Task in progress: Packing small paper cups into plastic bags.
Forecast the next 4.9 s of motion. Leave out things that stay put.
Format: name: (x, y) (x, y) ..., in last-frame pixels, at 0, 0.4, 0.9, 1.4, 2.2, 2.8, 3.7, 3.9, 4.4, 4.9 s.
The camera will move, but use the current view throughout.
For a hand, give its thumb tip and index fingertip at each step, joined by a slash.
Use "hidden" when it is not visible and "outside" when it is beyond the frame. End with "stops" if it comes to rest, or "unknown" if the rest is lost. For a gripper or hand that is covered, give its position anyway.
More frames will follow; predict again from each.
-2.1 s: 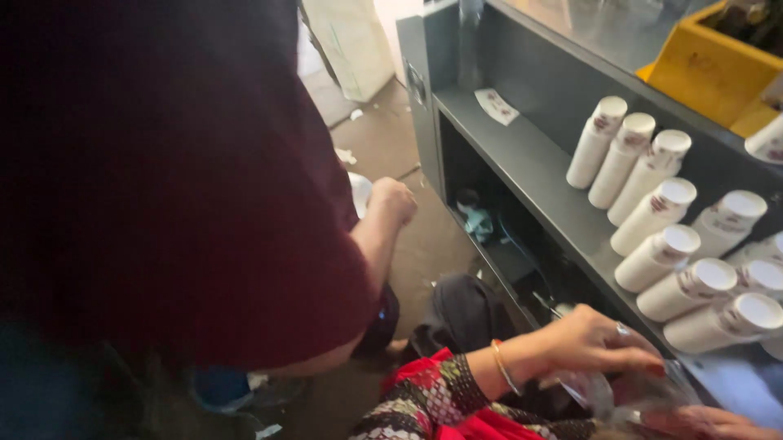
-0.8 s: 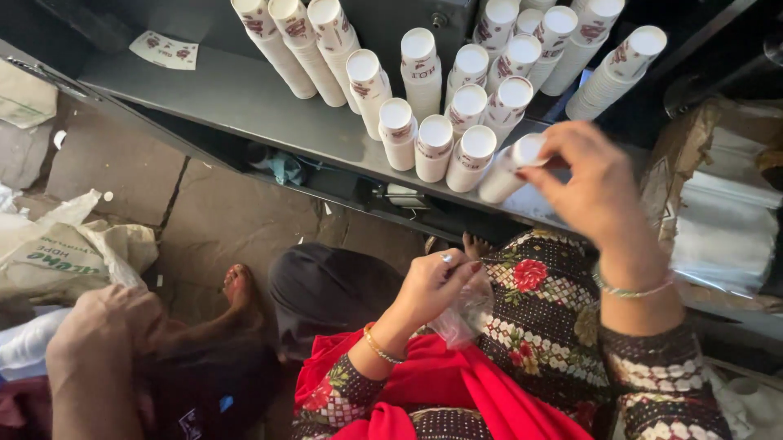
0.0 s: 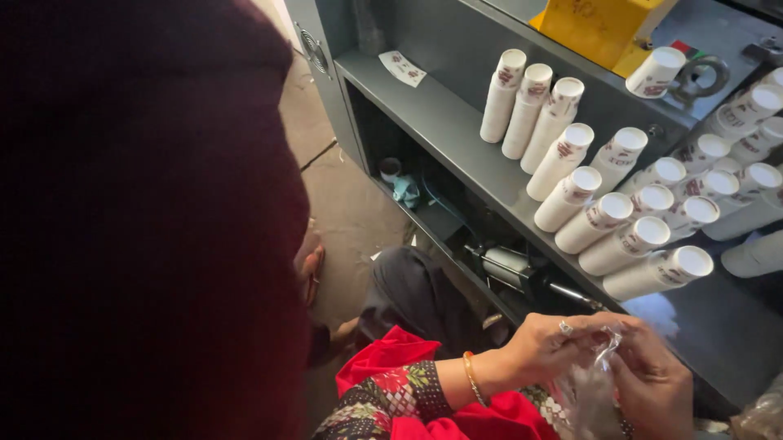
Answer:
stack of paper cups: (655, 274) (655, 274) (655, 274) (643, 294) (645, 421) hidden hidden hidden hidden hidden
stack of paper cups: hidden hidden hidden hidden hidden hidden outside outside (616, 321) (666, 327)
clear plastic bag: (592, 385) (572, 387) (593, 411) (635, 312) (632, 419) hidden hidden hidden hidden hidden
bunch of clear plastic bags: (577, 397) (550, 396) (571, 418) (580, 360) (564, 407) (566, 384) (528, 351) (525, 348) (564, 325) (549, 379)
left hand: (588, 345)/(615, 326) (589, 332)/(588, 341) (607, 386)/(616, 386) (595, 300)/(598, 297) (650, 420)/(652, 402) (588, 330)/(581, 335) (541, 295)/(538, 300) (562, 292)/(563, 295) (577, 254)/(577, 246) (571, 289)/(589, 319)
right hand: (608, 356)/(608, 332) (635, 350)/(622, 352) (616, 340)/(618, 347) (646, 294)/(655, 283) (702, 389)/(715, 385) outside unknown

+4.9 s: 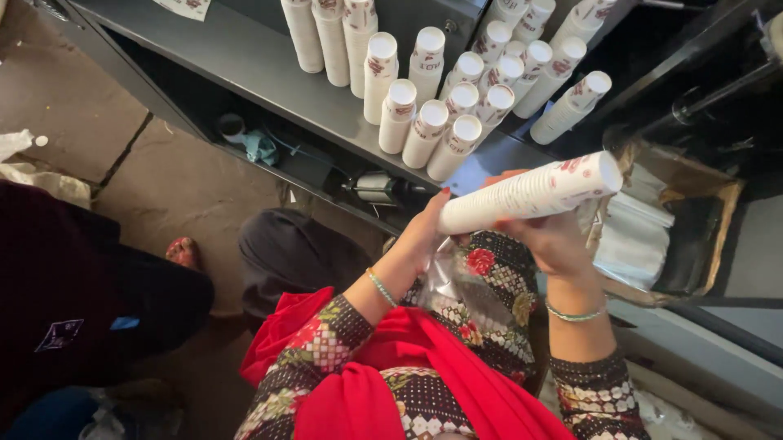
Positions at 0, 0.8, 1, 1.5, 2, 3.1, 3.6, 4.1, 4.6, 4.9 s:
stack of paper cups: (570, 108) (570, 108) (570, 108) (570, 108) (570, 108) (526, 169) (502, 188) (478, 171) (485, 167) (482, 166)
stack of paper cups: (526, 196) (487, 144) (489, 138) (478, 128) (491, 108) stops
short stack of paper cups: hidden hidden hidden hidden (611, 121) (565, 141) (540, 164) (518, 142) (520, 143) (541, 139)
bunch of clear plastic bags: (450, 279) (449, 250) (449, 242) (453, 239) (449, 243) (467, 254) (463, 264) (452, 252) (459, 248) (466, 247)
left hand: (445, 188)/(467, 210) (450, 183)/(452, 196) (458, 172)/(458, 190) (472, 165)/(470, 186) (461, 185)/(458, 199) (513, 199)/(490, 181) (497, 209)/(474, 186) (463, 189)/(451, 200) (475, 179)/(471, 195) (473, 178)/(466, 197)
right hand: (504, 222)/(513, 174) (473, 183)/(476, 153) (485, 182)/(486, 154) (482, 165)/(490, 122) (563, 142)/(597, 106) (558, 170)/(545, 139) (509, 187)/(531, 147) (491, 166)/(512, 129) (495, 166)/(513, 133) (520, 153)/(542, 128)

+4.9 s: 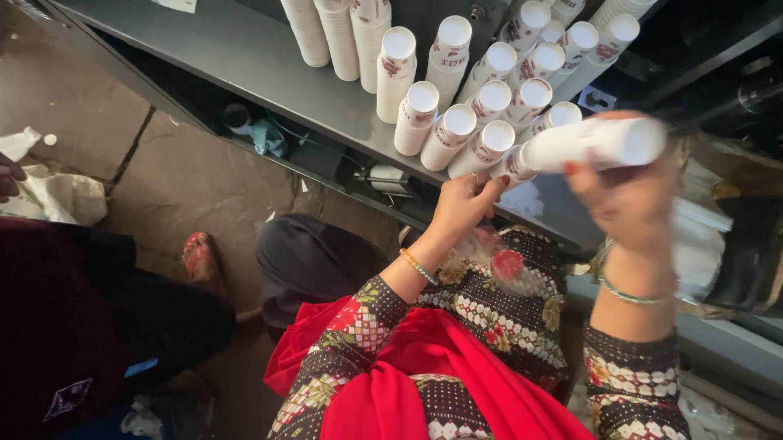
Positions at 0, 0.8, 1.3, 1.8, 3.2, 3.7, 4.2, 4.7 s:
stack of paper cups: (514, 166) (517, 154) (517, 154) (517, 154) (517, 154) (480, 223) (520, 277) (679, 381)
bunch of clear plastic bags: (495, 257) (471, 256) (425, 263) (416, 267) (483, 246) (488, 262) (469, 283) (453, 258)
clear plastic bag: hidden hidden (463, 250) (490, 263) (544, 206) (481, 229) (530, 263) (679, 381)
left hand: (505, 181)/(495, 200) (489, 203)/(477, 202) (442, 188)/(449, 201) (445, 202)/(455, 203) (497, 173)/(503, 175) (467, 190)/(467, 189) (528, 255)/(535, 238) (498, 214)/(497, 213)
right hand: (567, 161)/(595, 132) (484, 252)/(482, 230) (490, 263)/(497, 265) (505, 261)/(513, 263) (556, 150)/(562, 149) (508, 178)/(509, 172) (584, 197)/(593, 197) (643, 319)/(646, 307)

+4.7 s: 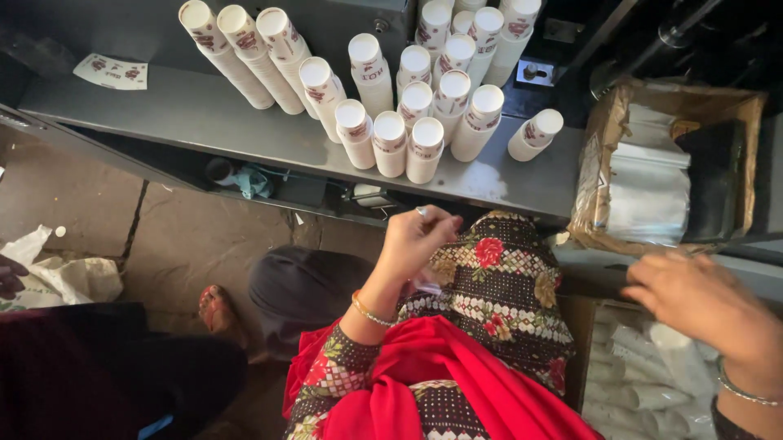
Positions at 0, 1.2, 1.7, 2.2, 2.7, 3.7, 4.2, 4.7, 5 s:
stack of paper cups: (477, 123) (477, 123) (477, 123) (477, 123) (477, 123) (451, 239) (493, 295) (687, 370) hidden
bunch of clear plastic bags: (425, 276) (416, 270) (405, 283) (428, 278) (435, 274) (428, 261) (455, 316) (422, 267) hidden
clear plastic bag: hidden hidden (445, 231) (448, 284) (452, 263) (452, 241) (496, 274) (687, 369) hidden
left hand: (458, 225)/(459, 223) (418, 195)/(420, 183) (396, 209)/(413, 221) (436, 236)/(437, 236) (426, 239)/(435, 239) (431, 213)/(433, 210) (489, 267)/(494, 244) (453, 226)/(454, 222) (410, 164)/(412, 155)
right hand: (632, 299)/(633, 285) (422, 265)/(422, 241) (480, 244)/(475, 247) (484, 279)/(466, 291) (472, 236)/(468, 244) (456, 190)/(454, 182) (511, 224)/(514, 219) (623, 318)/(626, 297) (507, 183)/(516, 162)

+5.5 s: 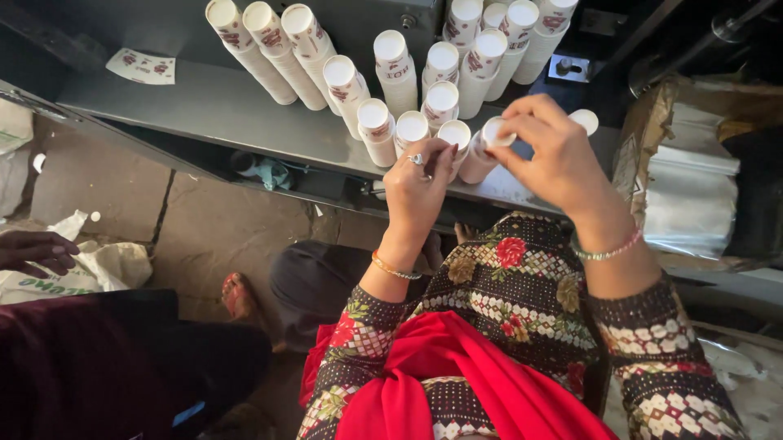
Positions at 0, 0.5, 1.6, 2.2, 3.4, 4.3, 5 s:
stack of paper cups: (485, 152) (485, 154) (491, 158) (491, 158) (491, 158) (500, 262) (606, 292)
clear plastic bag: hidden hidden (523, 241) (460, 252) (536, 301) (498, 271) (605, 291)
left hand: (450, 148)/(444, 145) (449, 150)/(445, 142) (480, 210)/(490, 200) (394, 216)/(398, 214) (514, 271)/(507, 266) (486, 201)/(487, 195) (537, 262)/(537, 252)
right hand: (493, 147)/(505, 129) (497, 153)/(510, 136) (569, 246)/(568, 240) (520, 248)/(525, 247) (499, 246)/(503, 234) (512, 195)/(511, 192) (615, 312)/(637, 302)

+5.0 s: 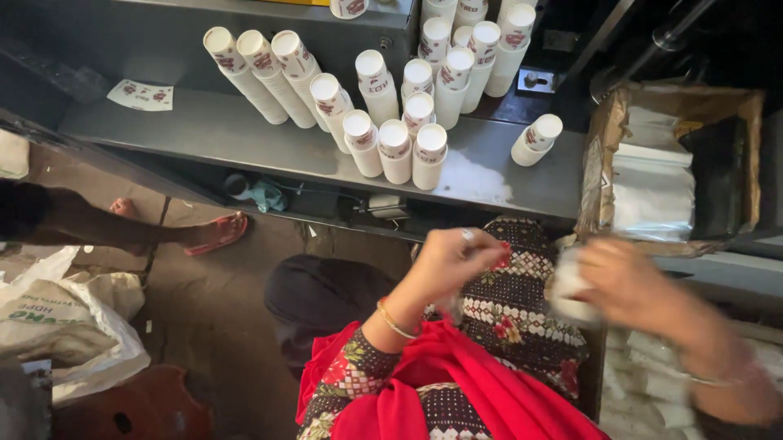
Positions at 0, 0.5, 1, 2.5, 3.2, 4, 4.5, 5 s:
stack of paper cups: (451, 88) (451, 88) (456, 95) (451, 172) (451, 172) (460, 243) (489, 290) hidden
clear plastic bag: (450, 303) (424, 279) (406, 262) (484, 279) (492, 280) (465, 249) (491, 279) hidden
left hand: (502, 262)/(502, 252) (454, 221)/(453, 223) (424, 202)/(426, 201) (446, 248)/(448, 255) (486, 283)/(481, 277) (445, 221)/(448, 220) (490, 271)/(486, 265) (478, 259)/(480, 255)
right hand: (583, 307)/(603, 295) (514, 133)/(520, 121) (456, 112)/(470, 87) (499, 282)/(481, 267) (465, 240)/(470, 241) (469, 194)/(470, 191) (515, 231)/(516, 226) (627, 311)/(638, 302)

